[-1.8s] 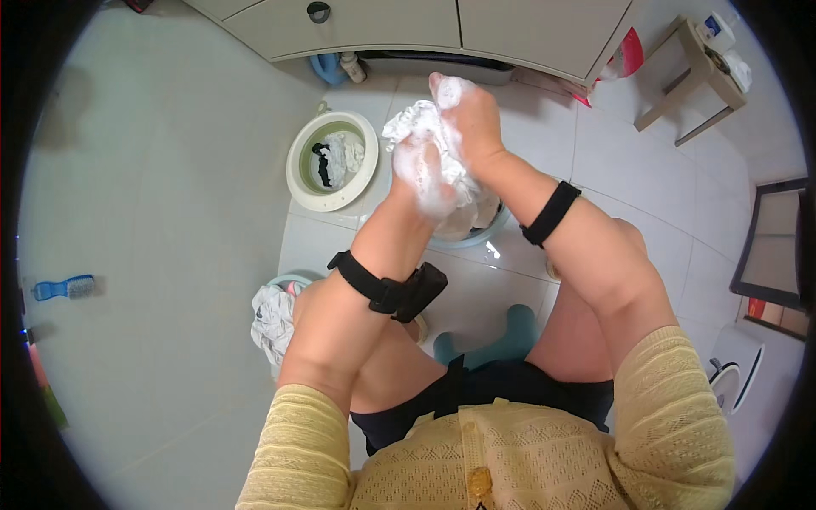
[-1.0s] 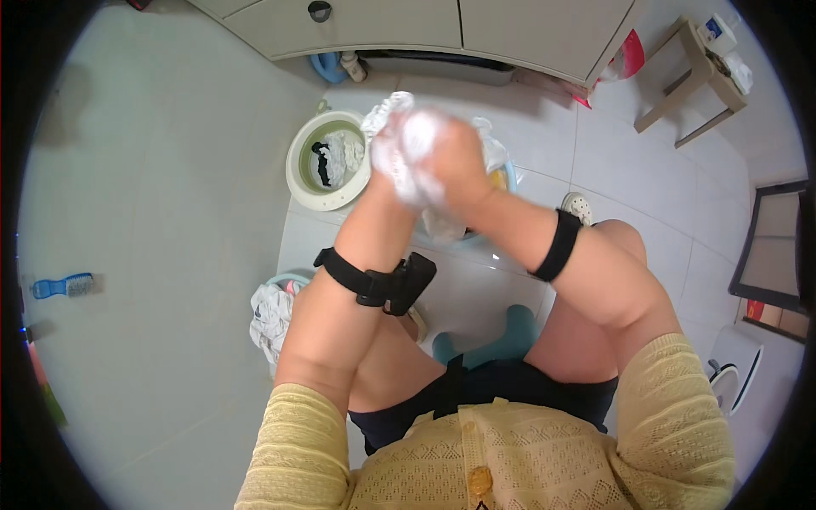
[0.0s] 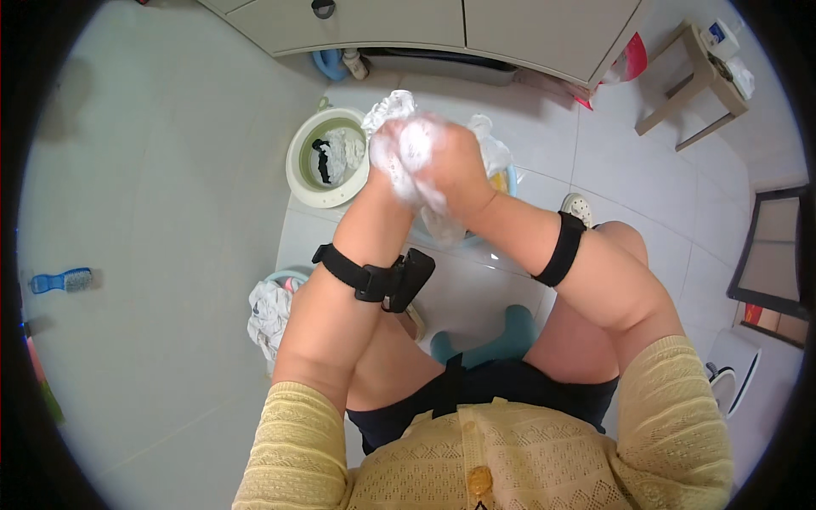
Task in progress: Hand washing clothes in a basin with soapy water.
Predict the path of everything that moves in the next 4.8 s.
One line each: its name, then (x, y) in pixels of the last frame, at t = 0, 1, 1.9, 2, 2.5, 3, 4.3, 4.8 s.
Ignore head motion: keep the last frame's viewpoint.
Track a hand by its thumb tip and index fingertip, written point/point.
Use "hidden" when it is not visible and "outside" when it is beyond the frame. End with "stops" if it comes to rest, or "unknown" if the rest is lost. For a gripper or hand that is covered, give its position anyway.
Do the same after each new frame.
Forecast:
white soapy garment: (416, 156) (417, 154) (447, 140) (446, 137) (449, 122) (446, 130) (408, 156) (432, 142)
left hand: (421, 115)/(446, 117) (422, 114)/(443, 107) (381, 86)/(428, 83) (379, 86)/(423, 81) (396, 79)/(437, 72) (402, 90)/(425, 82) (404, 124)/(428, 117) (420, 107)/(434, 96)
right hand: (415, 138)/(411, 119) (411, 141)/(403, 118) (468, 72)/(457, 96) (467, 74)/(454, 95) (478, 60)/(457, 67) (492, 137)/(477, 114) (400, 138)/(405, 126) (421, 118)/(424, 97)

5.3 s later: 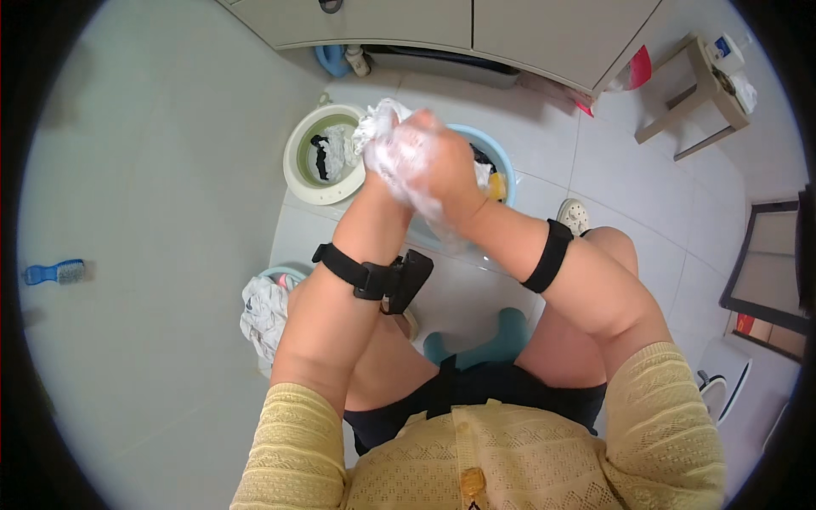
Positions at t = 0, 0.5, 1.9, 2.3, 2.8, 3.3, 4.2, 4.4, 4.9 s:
white soapy garment: (402, 156) (433, 151) (441, 160) (406, 159) (442, 164) (410, 161) (436, 163) (440, 169) (434, 162)
left hand: (448, 143)/(446, 132) (463, 128)/(467, 121) (433, 103)/(451, 102) (413, 103)/(441, 107) (463, 133)/(466, 130) (443, 127)/(451, 130) (436, 126)/(460, 113) (435, 122)/(459, 117) (433, 116)/(450, 127)
right hand: (404, 149)/(403, 134) (425, 129)/(422, 112) (434, 112)/(436, 103) (414, 138)/(414, 130) (431, 115)/(433, 113) (407, 132)/(413, 131) (428, 123)/(443, 124) (434, 114)/(446, 128) (429, 135)/(436, 144)

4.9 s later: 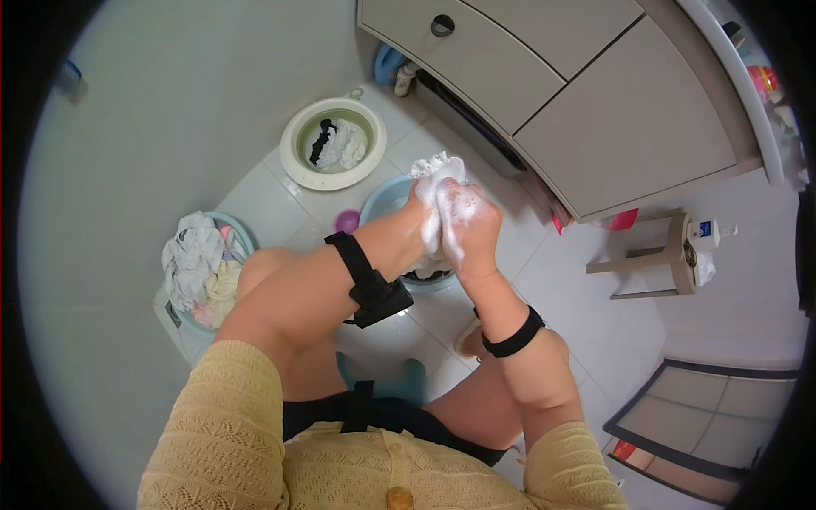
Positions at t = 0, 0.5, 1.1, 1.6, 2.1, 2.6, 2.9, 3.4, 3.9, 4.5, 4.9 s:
white soapy garment: (441, 208) (452, 222) (469, 216) (461, 215) (434, 215) (488, 197) (487, 194) (476, 225) (469, 173) (456, 201) (431, 212)
left hand: (459, 171)/(469, 188) (474, 169)/(481, 183) (482, 167)/(495, 180) (477, 159)/(486, 181) (449, 164)/(474, 182) (459, 143)/(492, 162) (456, 156)/(476, 158) (489, 219)/(492, 200) (452, 117)/(476, 110) (480, 154)/(496, 167) (451, 162)/(461, 166)
right hand: (454, 185)/(452, 195) (465, 180)/(465, 183) (503, 162)/(494, 178) (474, 171)/(475, 176) (450, 184)/(453, 185) (559, 186)/(549, 168) (574, 166)/(567, 145) (493, 186)/(487, 163) (512, 183)/(501, 151) (463, 174)/(469, 178) (450, 178)/(458, 177)

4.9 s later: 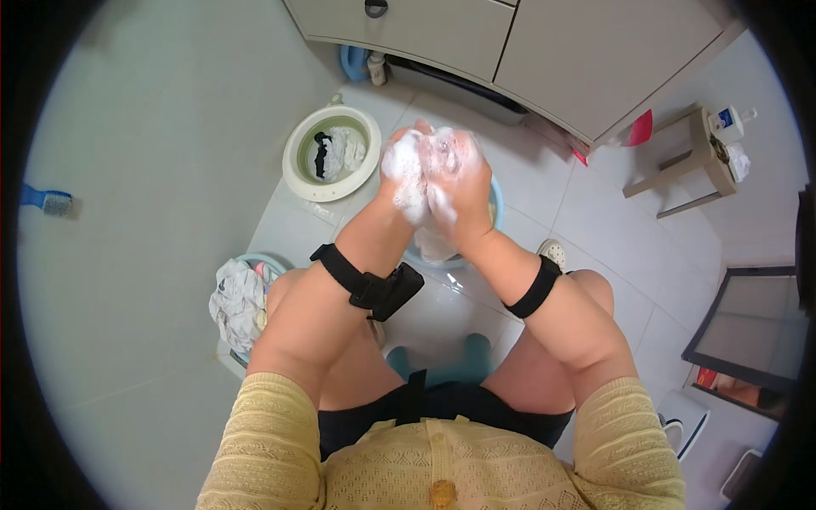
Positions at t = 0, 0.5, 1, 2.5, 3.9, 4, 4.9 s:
white soapy garment: (427, 189) (461, 171) (426, 188) (421, 187) (445, 182) (464, 185) (424, 183)
left hand: (431, 133)/(442, 133) (442, 128)/(463, 135) (435, 139)/(453, 141) (439, 131)/(458, 140) (444, 114)/(475, 124) (457, 117)/(485, 126) (442, 122)/(465, 130)
right hand: (429, 149)/(438, 145) (434, 141)/(439, 141) (422, 143)/(427, 141) (422, 145)/(428, 153) (441, 124)/(449, 127) (455, 106)/(463, 118) (425, 140)/(434, 138)

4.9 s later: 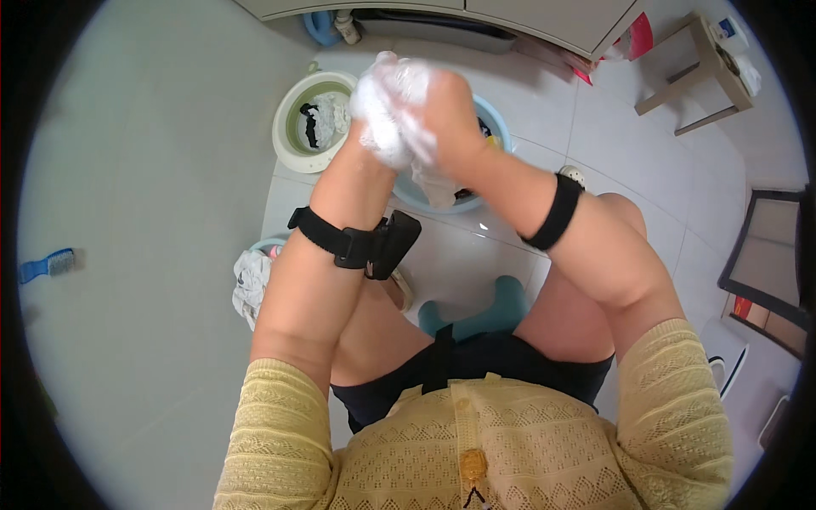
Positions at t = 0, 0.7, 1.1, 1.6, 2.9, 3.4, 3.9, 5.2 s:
white soapy garment: (403, 127) (406, 128) (447, 117) (406, 126) (411, 131) (444, 118) (403, 134) (440, 114)
left hand: (405, 59)/(433, 60) (400, 65)/(424, 67) (424, 55)/(450, 57) (401, 55)/(424, 59) (402, 67)/(426, 68) (418, 55)/(441, 58) (396, 66)/(421, 59) (409, 38)/(459, 43)
right hand: (392, 81)/(404, 78) (389, 87)/(403, 79) (410, 64)/(424, 63) (396, 81)/(396, 67) (400, 73)/(401, 67) (414, 70)/(417, 58) (386, 93)/(395, 74) (435, 43)/(426, 40)

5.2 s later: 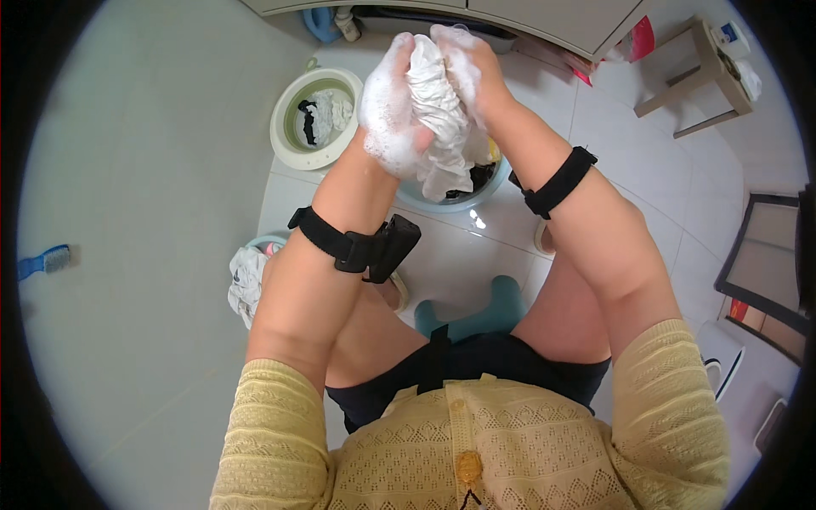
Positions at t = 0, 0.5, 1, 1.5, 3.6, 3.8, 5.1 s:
white soapy garment: (439, 112) (425, 135) (431, 125) (409, 127) (403, 131) (444, 126) (426, 137)
left hand: (409, 35)/(459, 41) (404, 53)/(425, 50) (417, 60)/(439, 63) (414, 72)/(429, 65) (462, 86)/(471, 78) (437, 78)/(453, 68) (426, 67)/(442, 69)
right hand: (434, 41)/(425, 38) (413, 61)/(409, 63) (405, 75)/(414, 67) (398, 80)/(406, 71) (408, 107)/(389, 90) (427, 74)/(427, 65) (410, 93)/(411, 81)

